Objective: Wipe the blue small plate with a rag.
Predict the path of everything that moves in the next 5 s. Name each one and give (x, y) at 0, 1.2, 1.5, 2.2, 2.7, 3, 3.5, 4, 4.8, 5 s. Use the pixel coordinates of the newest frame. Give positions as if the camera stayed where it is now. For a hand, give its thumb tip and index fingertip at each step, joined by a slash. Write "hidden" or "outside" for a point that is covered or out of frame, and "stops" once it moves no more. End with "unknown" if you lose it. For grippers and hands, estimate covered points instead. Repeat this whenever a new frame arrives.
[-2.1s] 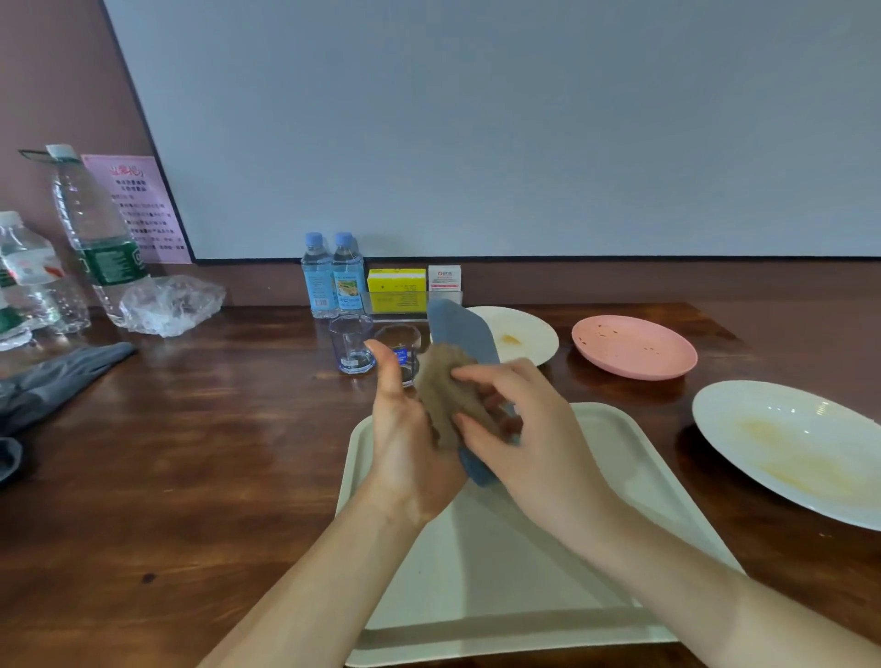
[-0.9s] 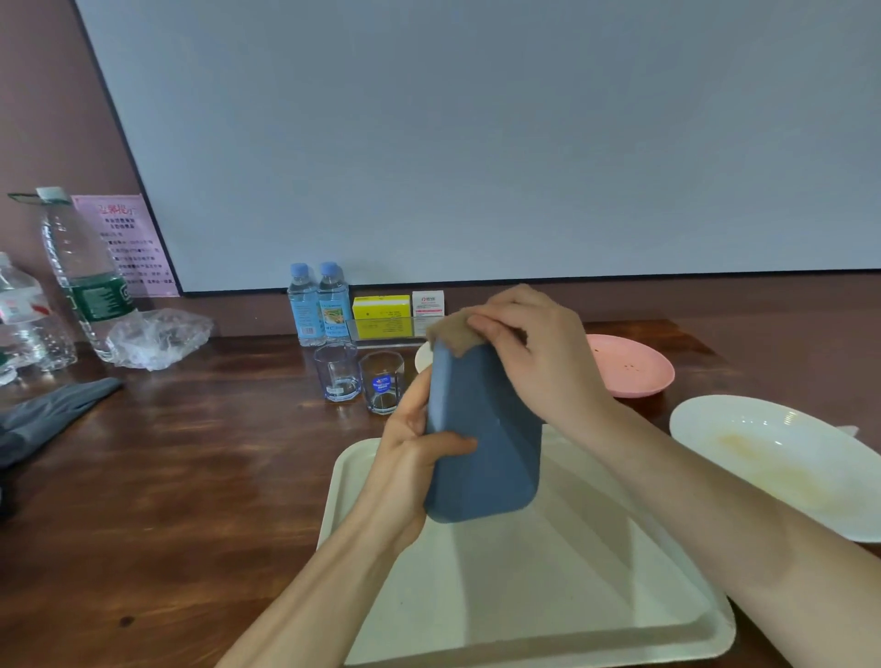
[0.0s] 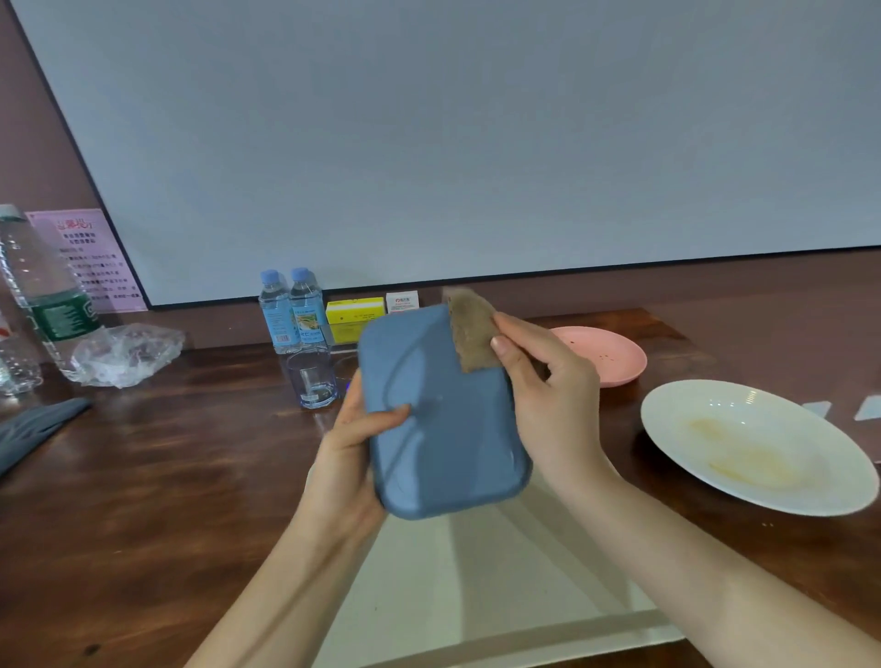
blue rectangular plate: (443, 410) (375, 400) (359, 408) (344, 396) (326, 442) (321, 454) (341, 459) (348, 462) (361, 472) (384, 451)
brown rag: (472, 328) (417, 370) (405, 386) (336, 442) (355, 586) (402, 640) (417, 528) (494, 525) (448, 588) (517, 458)
left hand: (417, 418)/(411, 350) (360, 387)/(388, 379) (349, 396)/(378, 388) (330, 398)/(362, 398) (302, 435)/(323, 420) (304, 441)/(317, 430) (315, 444)/(329, 434) (325, 444)/(337, 434) (342, 457)/(353, 434) (375, 490)/(376, 438)
right hand: (502, 342)/(496, 318) (456, 371)/(437, 349) (454, 398)/(432, 360) (385, 486)/(346, 458) (399, 585)/(354, 587) (466, 594)/(423, 638) (476, 527)/(428, 526) (548, 556)/(498, 537) (481, 542)/(438, 562) (549, 449)/(525, 428)

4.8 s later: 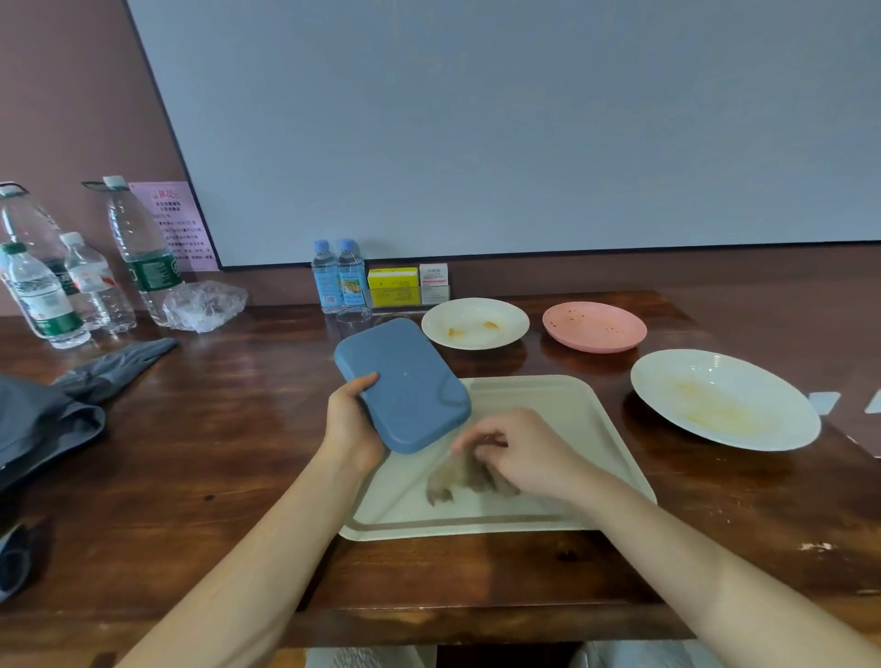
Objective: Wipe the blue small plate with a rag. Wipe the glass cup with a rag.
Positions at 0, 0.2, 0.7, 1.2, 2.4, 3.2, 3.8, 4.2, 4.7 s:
blue rectangular plate: (403, 384) (424, 360) (425, 452) (403, 446) stops
brown rag: (461, 475) (519, 385) (495, 427) (488, 383) (482, 374) (437, 381) (425, 388) stops
glass cup with blue sticker: (392, 329) (392, 329) (392, 329) (392, 329) (432, 368) (422, 378) stops
left hand: (386, 381)/(393, 368) (412, 400)/(414, 365) (363, 451)/(389, 458) (366, 384)/(374, 373) (460, 402)/(450, 347) (450, 406)/(439, 350) (451, 413)/(442, 356) (451, 414)/(446, 355) (450, 412)/(440, 351)
right hand: (488, 448)/(455, 456) (544, 381)/(526, 362) (510, 430)/(491, 405) (499, 365)/(485, 365) (457, 348)/(481, 362) (470, 389)/(447, 378) (473, 420)/(461, 408) (465, 422)/(412, 391) (468, 415)/(457, 406)

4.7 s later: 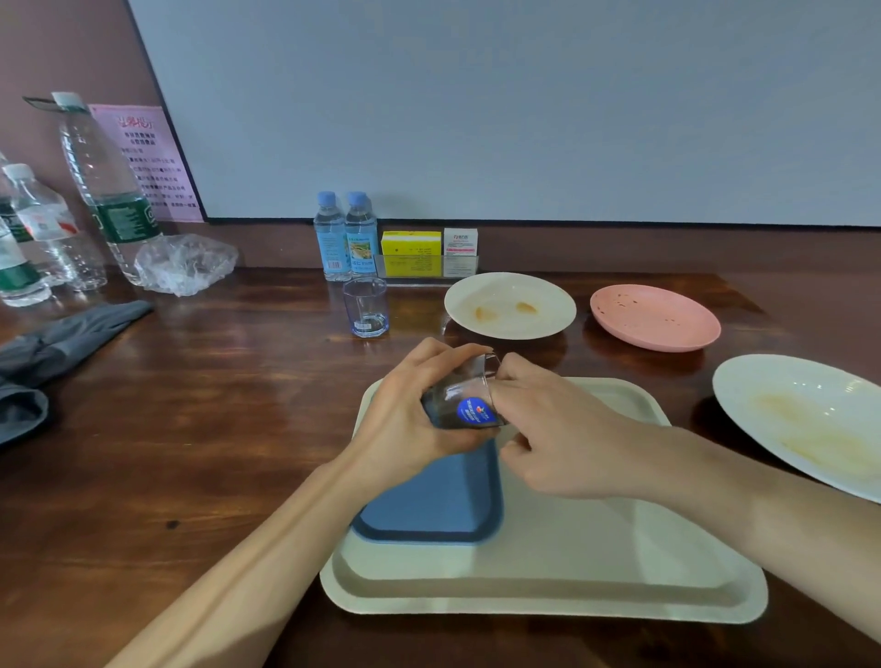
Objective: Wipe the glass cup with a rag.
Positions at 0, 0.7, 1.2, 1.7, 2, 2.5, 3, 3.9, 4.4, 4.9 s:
brown rag: (461, 405) (452, 404) (460, 404) (501, 380) (495, 399) (475, 403) (475, 383) (493, 382) (499, 379) (495, 388)
glass cup with blue sticker: (461, 397) (454, 396) (457, 396) (457, 389) (462, 397) (461, 398) (466, 377) (477, 375) (483, 361) (486, 371)
left hand: (494, 433)/(482, 348) (487, 428)/(475, 345) (489, 431)/(483, 347) (497, 426)/(481, 347) (496, 439)/(486, 357) (501, 441)/(480, 359) (487, 414)/(467, 340) (476, 379)/(465, 358) (476, 361)/(474, 341) (480, 366)/(474, 337)
right hand: (518, 439)/(504, 426) (513, 446)/(477, 418) (488, 426)/(444, 390) (531, 374)/(491, 361) (509, 410)/(488, 409) (519, 427)/(463, 414) (493, 405)/(470, 377) (494, 405)/(475, 371) (491, 401)/(477, 359) (495, 406)/(477, 371)

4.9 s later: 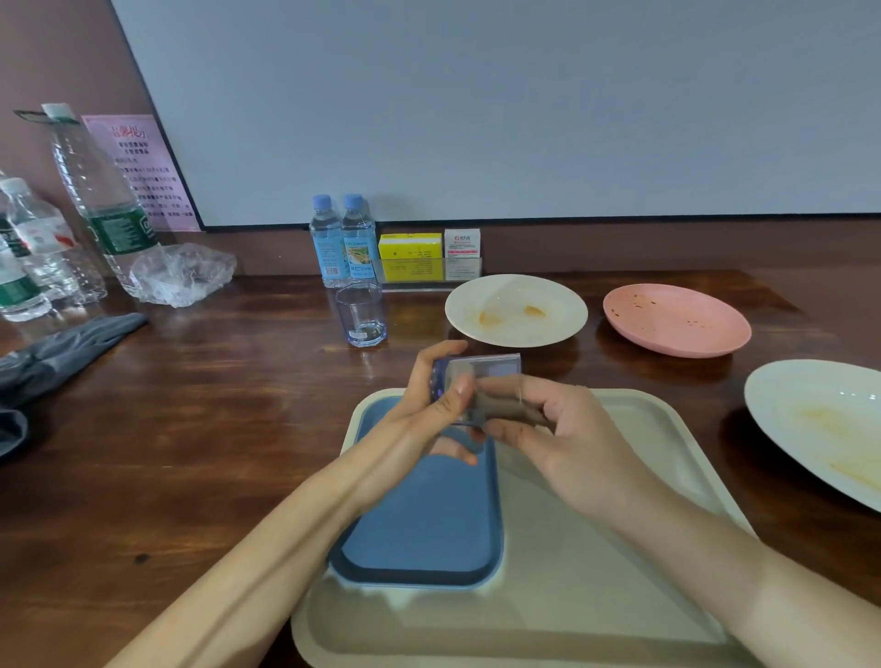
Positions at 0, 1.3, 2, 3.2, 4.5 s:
brown rag: (493, 405) (476, 427) (494, 398) (558, 348) (468, 389)
glass cup with blue sticker: (479, 388) (467, 405) (478, 399) (408, 378) (458, 429)
left hand: (473, 383)/(470, 348) (452, 360)/(456, 378) (471, 385)/(469, 358) (404, 316)/(427, 337) (457, 375)/(494, 394)
right hand: (493, 425)/(473, 387) (469, 451)/(444, 406) (487, 432)/(460, 390) (570, 350)/(547, 321) (500, 389)/(472, 382)

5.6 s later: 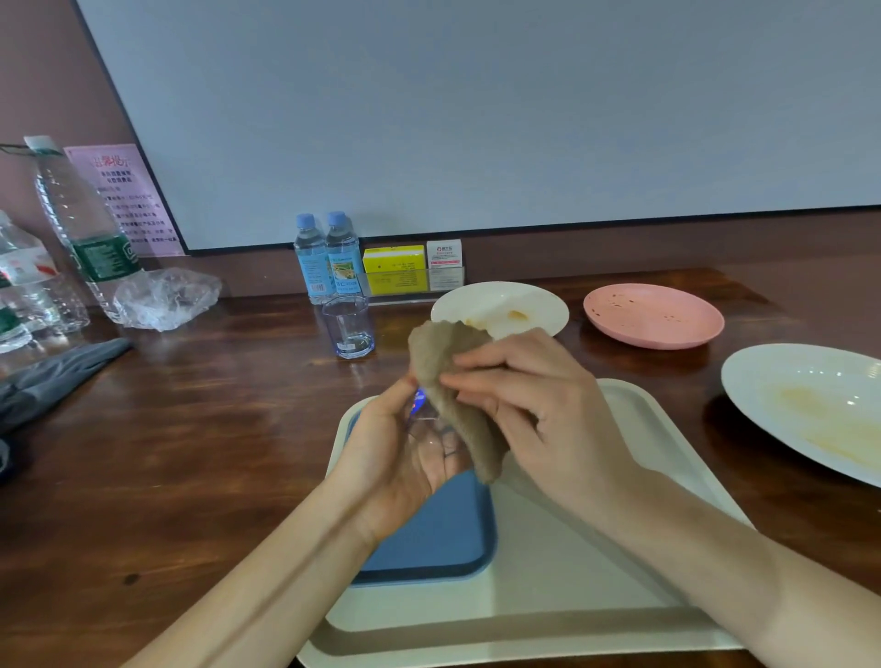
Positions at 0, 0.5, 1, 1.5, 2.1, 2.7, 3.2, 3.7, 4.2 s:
brown rag: (454, 379) (442, 401) (450, 408) (469, 372) (461, 388) (458, 393) (471, 378) (481, 362) (458, 386)
glass cup with blue sticker: (434, 420) (423, 426) (422, 427) (447, 409) (438, 413) (431, 415) (444, 402) (450, 398) (433, 405)
left hand: (433, 368)/(469, 377) (420, 356)/(472, 369) (417, 356)/(470, 371) (433, 357)/(481, 367) (435, 357)/(470, 361) (421, 356)/(461, 365) (422, 363)/(469, 366) (426, 348)/(475, 363) (413, 359)/(463, 360)
right hand: (473, 379)/(451, 368) (458, 390)/(436, 386) (463, 394)/(441, 381) (483, 354)/(463, 341) (473, 373)/(456, 359) (472, 374)/(453, 357) (479, 352)/(463, 336) (493, 348)/(472, 328) (468, 370)/(454, 347)

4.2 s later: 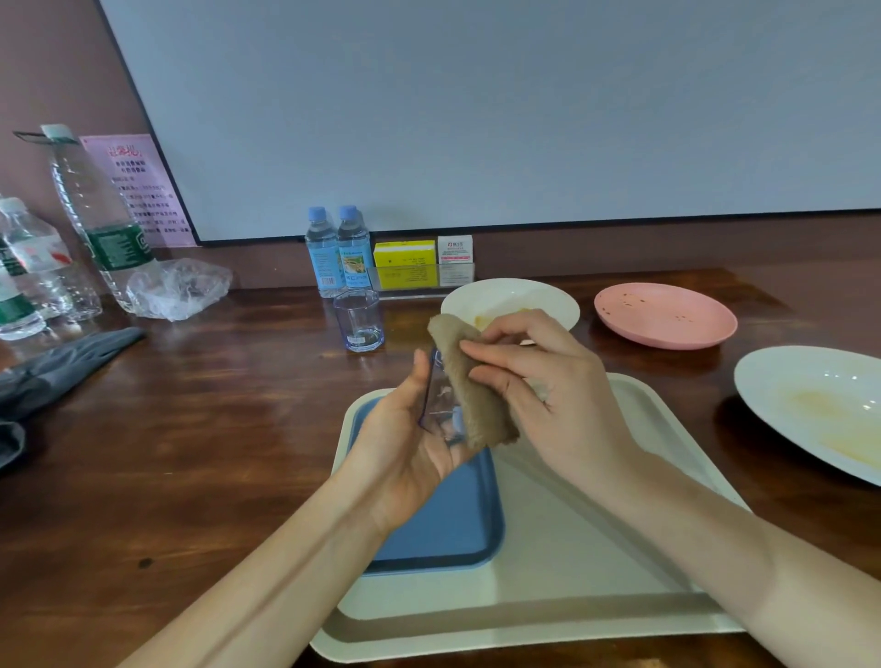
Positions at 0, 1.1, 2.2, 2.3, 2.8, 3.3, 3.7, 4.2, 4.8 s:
brown rag: (471, 380) (479, 374) (469, 390) (468, 392) (479, 376) (494, 365) (487, 365) (482, 366) (482, 378)
glass cup with blue sticker: (445, 399) (448, 404) (435, 404) (434, 403) (446, 388) (465, 390) (463, 393) (449, 392) (449, 393)
left hand: (426, 353)/(476, 356) (441, 343)/(483, 355) (432, 347)/(483, 361) (433, 345)/(484, 355) (434, 342)/(481, 354) (455, 339)/(506, 358) (511, 448)/(494, 414) (490, 427)/(473, 366) (484, 430)/(470, 371)
right hand: (482, 365)/(467, 342) (483, 356)/(470, 333) (484, 388)/(470, 361) (484, 387)/(469, 360) (494, 367)/(481, 341) (513, 352)/(495, 330) (522, 371)/(493, 350) (513, 378)/(489, 352) (506, 388)/(482, 353)

